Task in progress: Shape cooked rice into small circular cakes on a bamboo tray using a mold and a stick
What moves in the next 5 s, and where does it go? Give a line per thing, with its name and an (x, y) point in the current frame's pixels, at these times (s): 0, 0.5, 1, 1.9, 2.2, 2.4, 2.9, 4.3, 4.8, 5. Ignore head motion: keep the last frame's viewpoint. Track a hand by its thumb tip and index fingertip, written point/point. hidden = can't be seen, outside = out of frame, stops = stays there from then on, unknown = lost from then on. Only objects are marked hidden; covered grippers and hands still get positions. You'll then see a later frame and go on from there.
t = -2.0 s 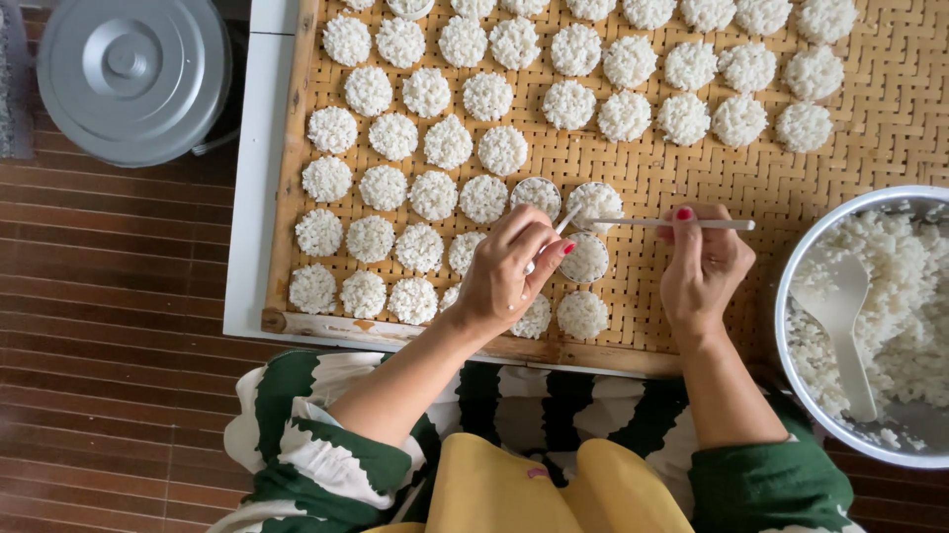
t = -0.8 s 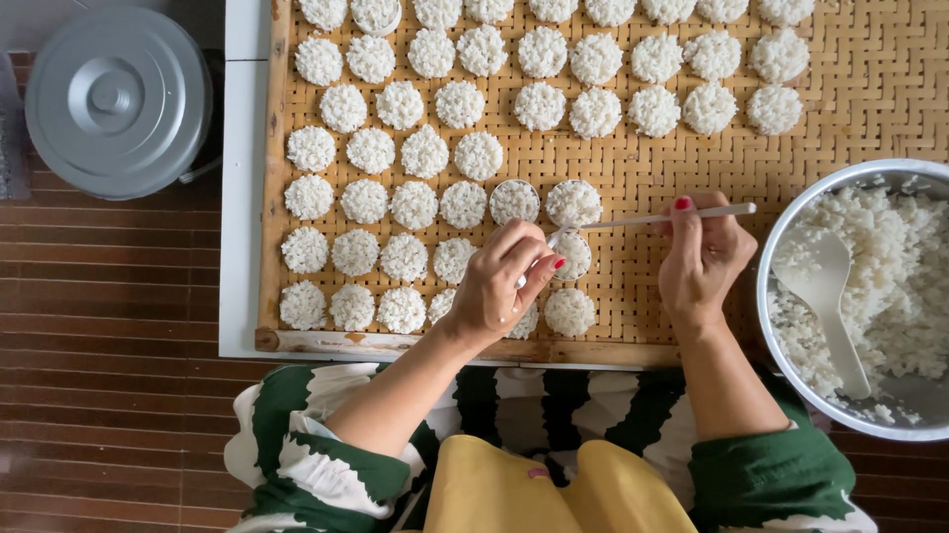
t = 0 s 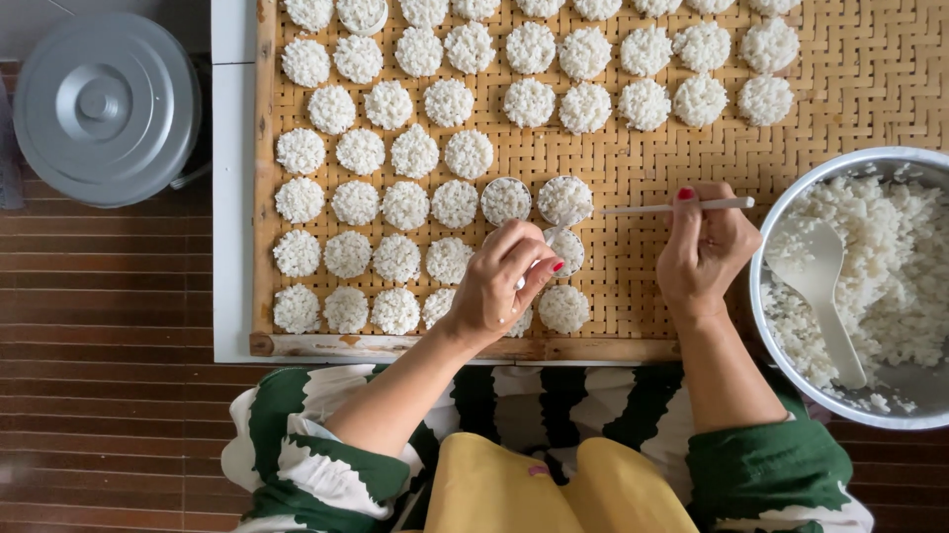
white chopstick: (670, 207) (659, 202) (674, 206) (657, 204) (650, 204) (649, 207) (626, 213) (611, 218) (632, 216) (646, 221)
white chopstick: (540, 255) (561, 253) (551, 246) (545, 251) (543, 240) (543, 236) (530, 231) stops
left hand: (556, 256)/(548, 264) (576, 267)/(564, 271) (562, 256)/(554, 263) (562, 256)/(553, 263) (555, 250)/(549, 261) (553, 245)/(547, 257) (540, 237)/(536, 248) stops
right hand: (699, 190)/(672, 209) (683, 181)/(661, 203) (697, 188)/(671, 208) (679, 192)/(655, 205) (671, 193)/(645, 206) (668, 193)/(645, 207) (642, 199)/(620, 209) (621, 206)/(604, 217) (645, 198)/(626, 216) (673, 198)/(650, 219)

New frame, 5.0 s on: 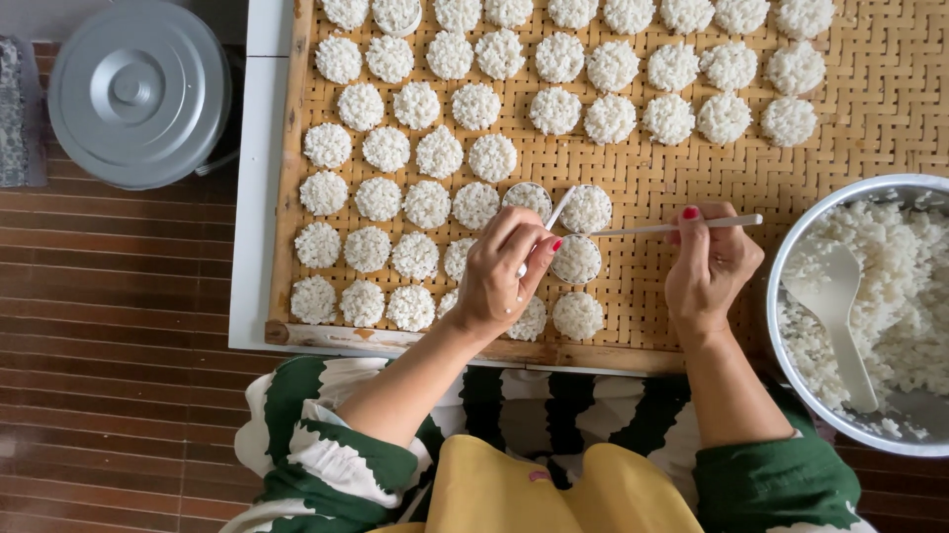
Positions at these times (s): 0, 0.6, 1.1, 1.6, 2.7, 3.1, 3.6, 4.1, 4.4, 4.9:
white chopstick: (667, 228) (662, 224) (672, 223) (659, 222) (683, 213) (667, 202) (649, 206) (659, 212) (663, 211) (670, 210)
right hand: (696, 206)/(671, 226) (692, 204)/(661, 219) (703, 200)/(673, 221) (680, 204)/(655, 222) (705, 200)/(679, 213) (687, 191)/(663, 200) (667, 197)/(644, 203) (677, 202)/(653, 210) (677, 200)/(658, 214) (688, 199)/(667, 211)

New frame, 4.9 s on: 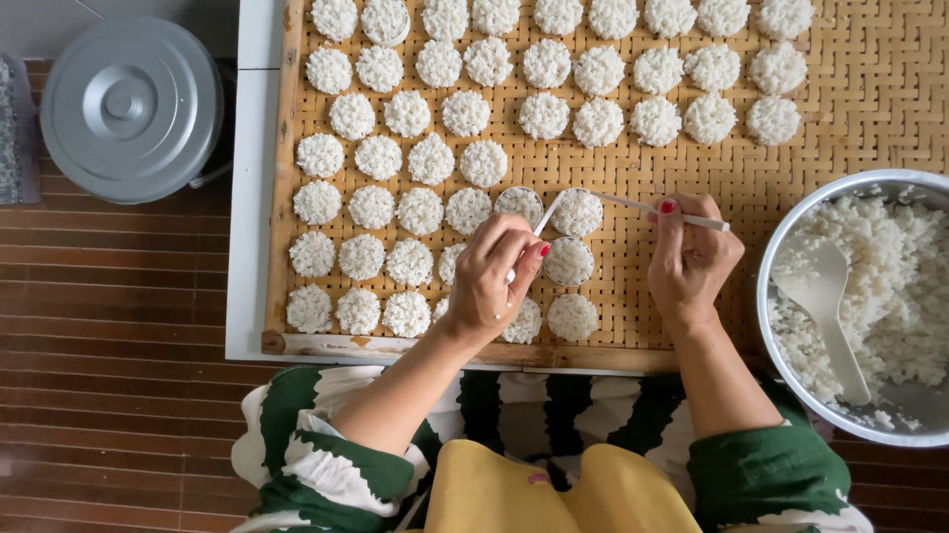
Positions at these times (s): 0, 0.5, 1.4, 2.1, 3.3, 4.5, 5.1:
white chopstick: (658, 210) (665, 212) (648, 218) (628, 223) (634, 223) (660, 224) (678, 218)
right hand: (676, 198)/(656, 212) (683, 200)/(663, 216) (664, 205)/(641, 217) (644, 212)/(626, 223) (651, 206)/(631, 220) (684, 204)/(659, 221) (700, 202)/(677, 217)

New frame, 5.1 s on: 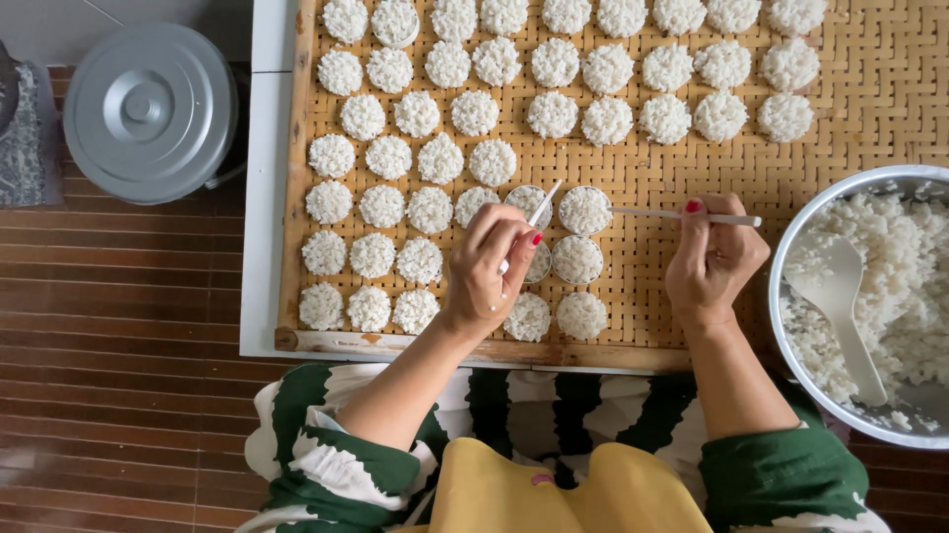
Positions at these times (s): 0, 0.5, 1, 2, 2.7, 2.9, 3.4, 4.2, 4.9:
white chopstick: (682, 216) (655, 226) (451, 235) (412, 222) stops
white chopstick: (531, 224) (474, 258) (474, 284) (442, 269) stops
small ring mold: (529, 261) (529, 261) (529, 261) (532, 261) (533, 258) (533, 258) (532, 256) (552, 221) (554, 161)
left hand: (532, 230)/(533, 243) (455, 222)/(488, 228) (421, 201)/(453, 224) (375, 192)/(412, 213) stops
right hand: (704, 200)/(682, 215) (668, 234)/(657, 229) (605, 246)/(587, 220) (519, 275)/(542, 236) (524, 279)/(541, 250) (526, 281)/(539, 257) (523, 278)/(540, 240) (541, 233)/(576, 203) (541, 177)/(573, 142)

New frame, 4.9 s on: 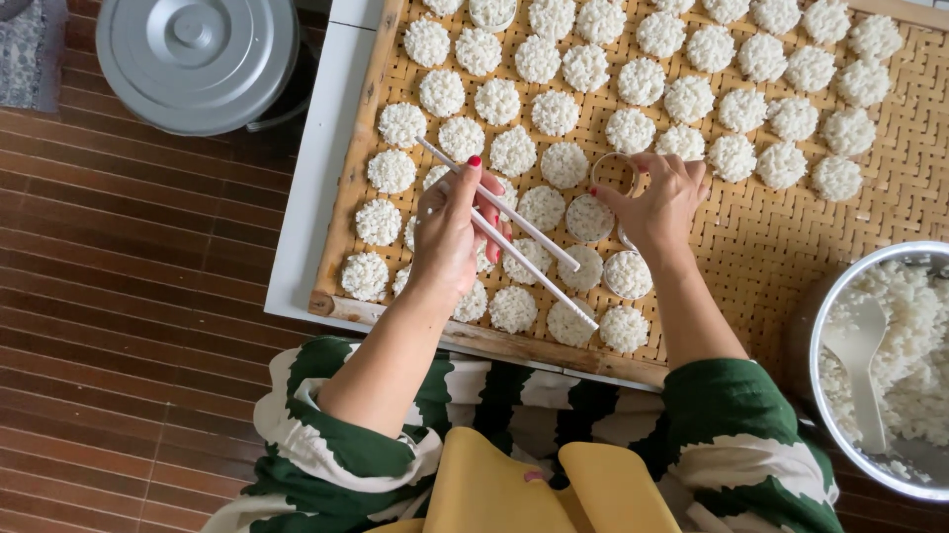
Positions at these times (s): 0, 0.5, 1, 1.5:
right hand: (596, 189)/(634, 162) (641, 253)/(671, 228) (623, 296)/(652, 264) (614, 292)/(657, 263)

